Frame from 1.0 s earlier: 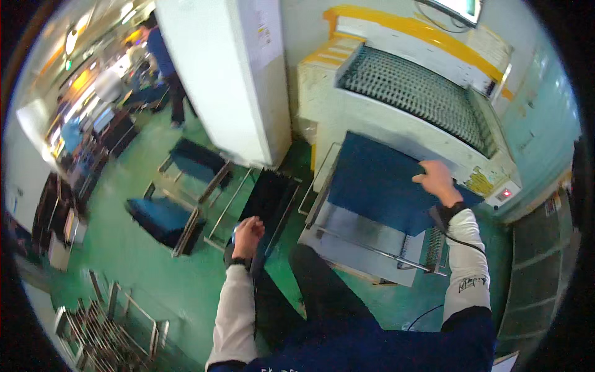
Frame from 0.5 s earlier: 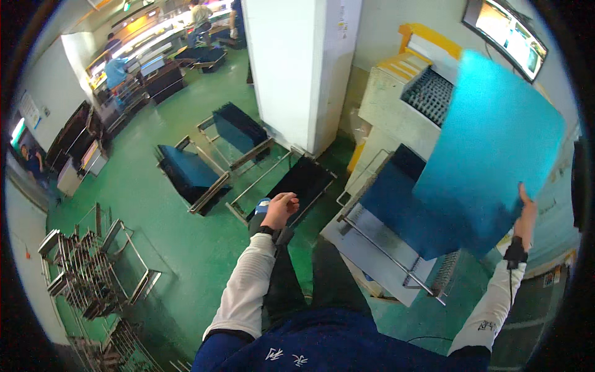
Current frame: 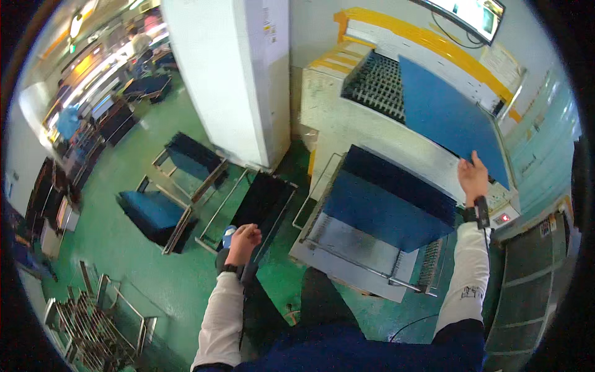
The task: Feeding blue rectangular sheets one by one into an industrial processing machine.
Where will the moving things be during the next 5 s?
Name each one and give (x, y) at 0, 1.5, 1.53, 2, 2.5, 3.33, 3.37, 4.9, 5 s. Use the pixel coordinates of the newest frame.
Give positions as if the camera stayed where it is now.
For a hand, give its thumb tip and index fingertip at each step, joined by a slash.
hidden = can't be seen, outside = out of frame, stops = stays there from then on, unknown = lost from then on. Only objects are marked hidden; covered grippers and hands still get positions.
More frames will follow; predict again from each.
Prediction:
blue rectangular sheet: (449, 113) (432, 56) stops
blue rectangular sheet: (383, 210) (383, 210) (383, 210) (383, 210) (383, 210) (383, 210) (383, 210) (366, 208) (366, 210)
left hand: (249, 230)/(251, 228) (272, 260)/(271, 256) (275, 264)/(274, 258) (291, 244)/(290, 250) (298, 243)/(295, 246) stops
right hand: (465, 154)/(464, 151) (420, 102)/(417, 103) (418, 102)/(416, 103) (404, 200)/(402, 190) (397, 232)/(395, 214) (394, 238)/(393, 221) (396, 235)/(396, 217) (391, 216)/(394, 209) (388, 216)/(392, 211)

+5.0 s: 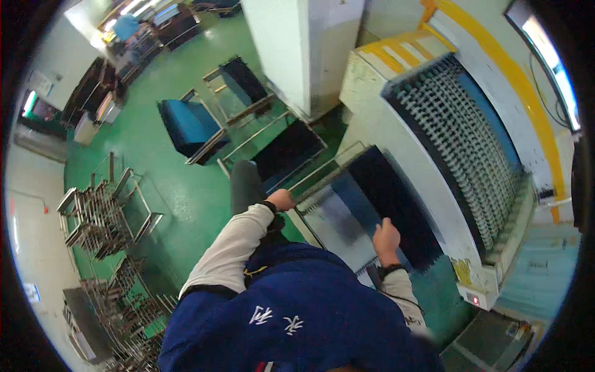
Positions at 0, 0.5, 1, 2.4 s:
blue rectangular sheet: (364, 210) (393, 210) (463, 174) (479, 148)
right hand: (380, 227)/(386, 225) (415, 227)/(423, 231) (482, 225)/(481, 225) (390, 234)/(394, 225)

